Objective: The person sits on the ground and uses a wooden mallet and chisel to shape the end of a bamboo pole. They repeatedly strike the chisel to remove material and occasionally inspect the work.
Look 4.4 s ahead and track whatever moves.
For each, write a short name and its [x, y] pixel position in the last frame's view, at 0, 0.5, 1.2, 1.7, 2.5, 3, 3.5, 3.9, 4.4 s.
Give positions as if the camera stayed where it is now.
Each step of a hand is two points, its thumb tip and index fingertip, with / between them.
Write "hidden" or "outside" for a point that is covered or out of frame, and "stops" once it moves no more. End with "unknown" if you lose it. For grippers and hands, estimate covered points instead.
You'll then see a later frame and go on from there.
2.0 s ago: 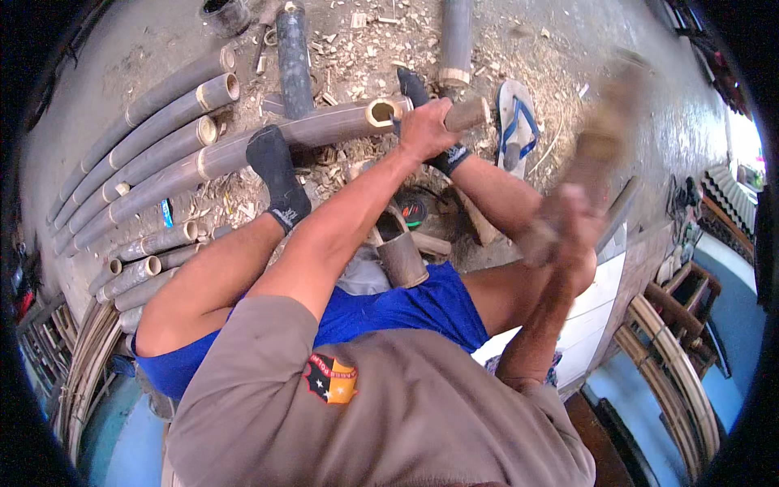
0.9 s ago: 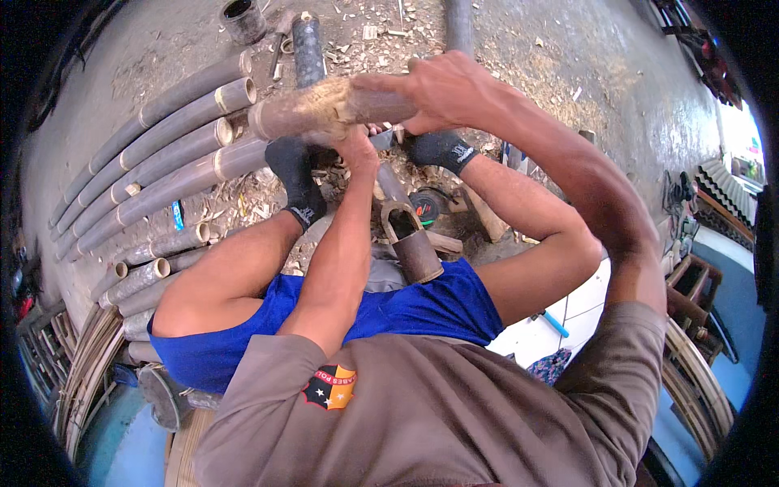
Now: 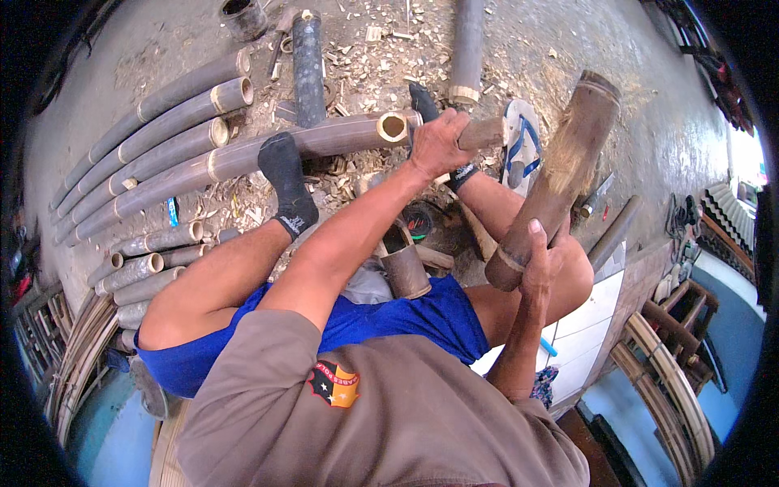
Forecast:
thick bamboo mallet: [557, 177] [510, 164] [507, 106] [503, 119] stops
wooden-handled curved carving knife: [463, 136] [443, 119] [276, 79] [266, 100] stops
long bamboo pole with side hole: [229, 162] [229, 162] [229, 162] [217, 163] [208, 157] [215, 160] [217, 169] stops
short notched bamboo piece: [400, 253] [400, 253] [400, 253] [383, 232] [392, 175] [393, 144] [397, 164] [389, 170] [389, 170]
left hand: [474, 149]/[464, 126] [454, 127]/[450, 112] [284, 94]/[268, 79] [359, 126]/[346, 96] [352, 146]/[349, 98] [355, 148]/[352, 106] [357, 162]/[355, 120] [358, 166]/[355, 121] [365, 165]/[358, 124]
right hand: [535, 223]/[558, 201] [499, 183]/[505, 170] [507, 143]/[529, 125] [391, 269]/[411, 221] [385, 183]/[422, 155] [385, 174]/[418, 157] [391, 190]/[416, 179] [423, 220]/[441, 214] [390, 235]/[406, 228]

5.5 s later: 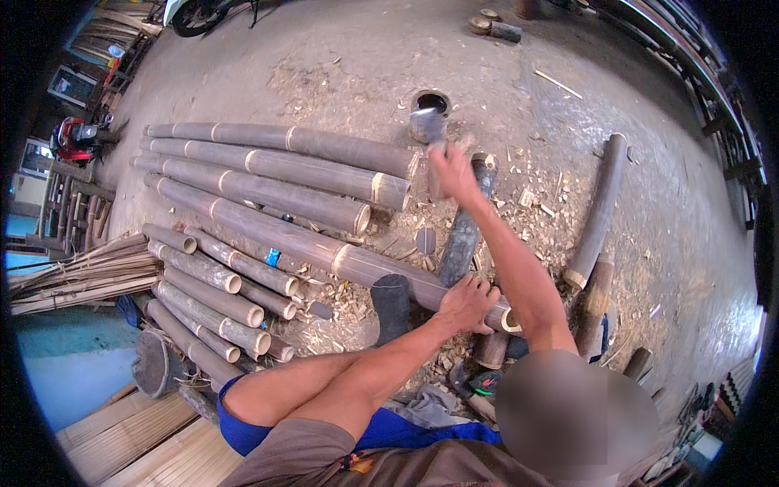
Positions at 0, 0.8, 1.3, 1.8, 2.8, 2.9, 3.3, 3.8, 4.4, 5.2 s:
wooden-handled curved carving knife: [435, 156] [532, 240] [509, 361] [506, 354] [484, 322] [495, 346] [499, 330] [495, 320] [530, 348] [486, 329]
left hand: [486, 330]/[487, 296] [486, 331]/[490, 290] [494, 331]/[504, 289] [514, 331]/[499, 295] [492, 308]/[493, 289] [498, 314]/[497, 291] [490, 303]/[499, 284] [490, 307]/[496, 290] [518, 324]/[497, 292] [482, 310]/[479, 286]
right hand: [433, 151]/[441, 156] [533, 227]/[527, 224] [496, 355]/[501, 348] [495, 353]/[495, 347] [485, 328]/[478, 329] [491, 330]/[484, 329] [516, 300]/[507, 305] [509, 294]/[502, 297] [519, 348]/[521, 342] [491, 303]/[479, 306]

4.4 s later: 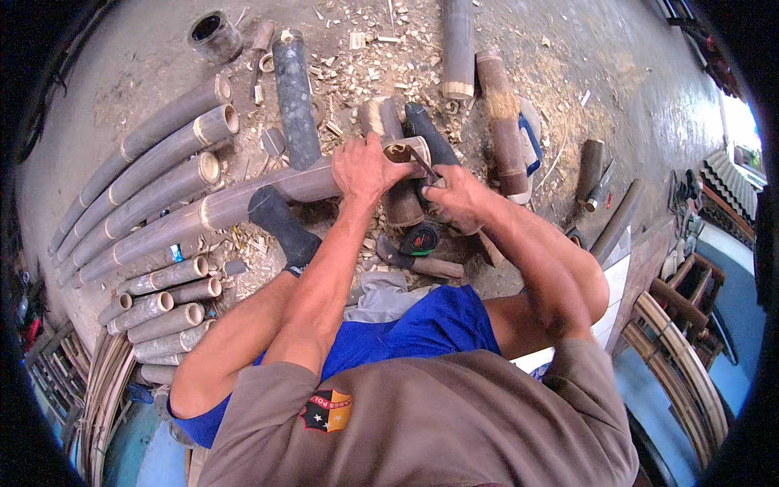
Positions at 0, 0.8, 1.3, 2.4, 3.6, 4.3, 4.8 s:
wooden-handled curved carving knife: [439, 186] [370, 190] [422, 229] [377, 79] [473, 141] [357, 113] [430, 111]
left hand: [414, 167]/[373, 146] [369, 172]/[353, 151] [386, 184]/[357, 149] [219, 41]/[205, 45] [363, 108]/[350, 104] [327, 105]/[366, 99] [420, 80]/[428, 117]
right hand: [426, 192]/[430, 183] [362, 162]/[355, 172] [426, 194]/[422, 195] [372, 83]/[370, 77] [481, 145]/[484, 118] [310, 105]/[316, 98] [421, 66]/[420, 72]

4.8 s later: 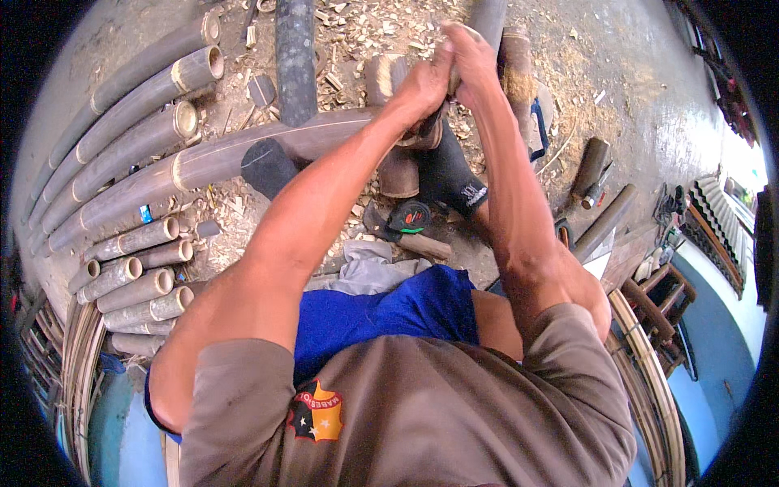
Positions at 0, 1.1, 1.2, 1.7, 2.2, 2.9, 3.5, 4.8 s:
wooden-handled curved carving knife: [448, 79] [436, 73] [418, 66] [370, 66] [472, 115] [334, 141] [429, 72] [414, 72]
left hand: [448, 44]/[443, 85] [448, 46]/[432, 56] [426, 49]/[414, 59] [342, 60]/[380, 59] [478, 101]/[457, 121] [371, 128]/[350, 116] [424, 53]/[424, 89] [407, 59]/[420, 86]
right hand: [448, 30]/[443, 36] [446, 28]/[439, 29] [411, 20]/[408, 25] [320, 45]/[324, 44] [485, 81]/[481, 79] [297, 160]/[292, 133] [401, 35]/[402, 40] [390, 36]/[392, 39]

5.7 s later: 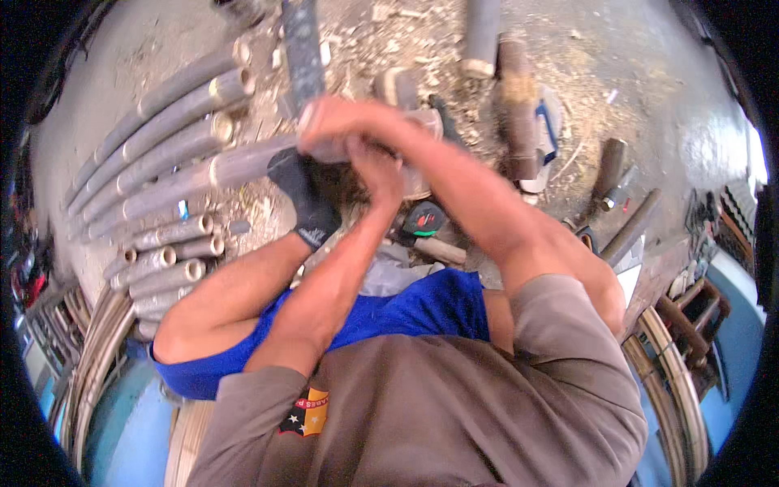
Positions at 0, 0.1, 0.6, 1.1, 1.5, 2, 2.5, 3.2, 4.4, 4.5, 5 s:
wooden-handled curved carving knife: [347, 140] [344, 152] [501, 178] [481, 207] [395, 171] [427, 171] [443, 166] [448, 160] [397, 167] [371, 162] [423, 176]
left hand: [357, 134]/[373, 123] [367, 136]/[373, 126] [467, 73]/[462, 71] [390, 142]/[389, 101] [405, 155]/[392, 108] [431, 140]/[388, 110] [415, 146]/[394, 106] [430, 136]/[390, 108] [389, 144]/[372, 115] [379, 133]/[370, 113] [400, 154]/[382, 107]
right hand: [314, 140]/[316, 133] [303, 153]/[301, 128] [486, 186]/[510, 174] [468, 206]/[476, 186] [381, 170]/[390, 164] [415, 179]/[417, 167] [420, 162]/[424, 160] [430, 162]/[433, 161] [378, 157]/[377, 157] [374, 132]/[367, 133] [416, 185]/[419, 171]

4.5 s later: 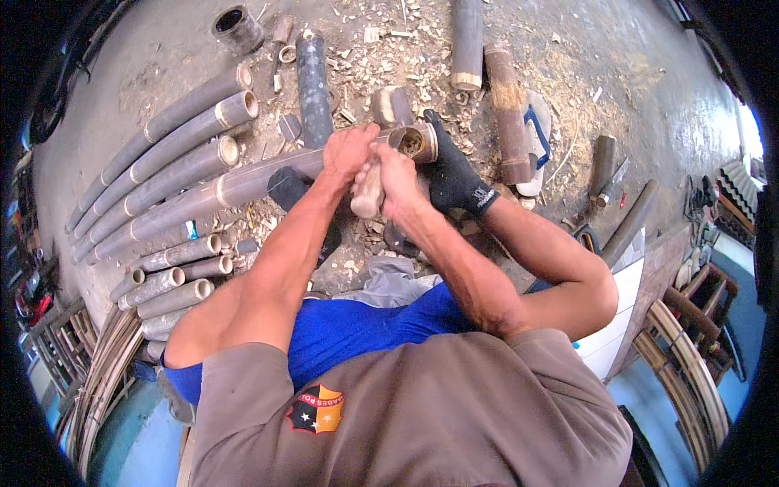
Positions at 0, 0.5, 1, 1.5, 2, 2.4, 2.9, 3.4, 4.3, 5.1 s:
wooden-handled curved carving knife: [372, 180] [422, 192] [397, 189] [372, 178] [376, 170] [419, 191] [450, 156] [423, 185] [422, 203] [365, 100]
left hand: [378, 154]/[369, 135] [399, 172]/[379, 129] [388, 160]/[383, 126] [375, 145]/[381, 125] [385, 149]/[383, 134] [413, 158]/[383, 130] [419, 146]/[390, 132] [390, 172]/[370, 133] [395, 170]/[372, 133] [330, 99]/[371, 85]
right hand: [373, 151]/[367, 153] [416, 201]/[418, 187] [376, 168]/[376, 171] [379, 140]/[371, 149] [382, 130]/[372, 140] [405, 185]/[410, 187] [442, 168]/[449, 163] [410, 193]/[417, 188] [409, 180]/[411, 185] [323, 93]/[330, 86]

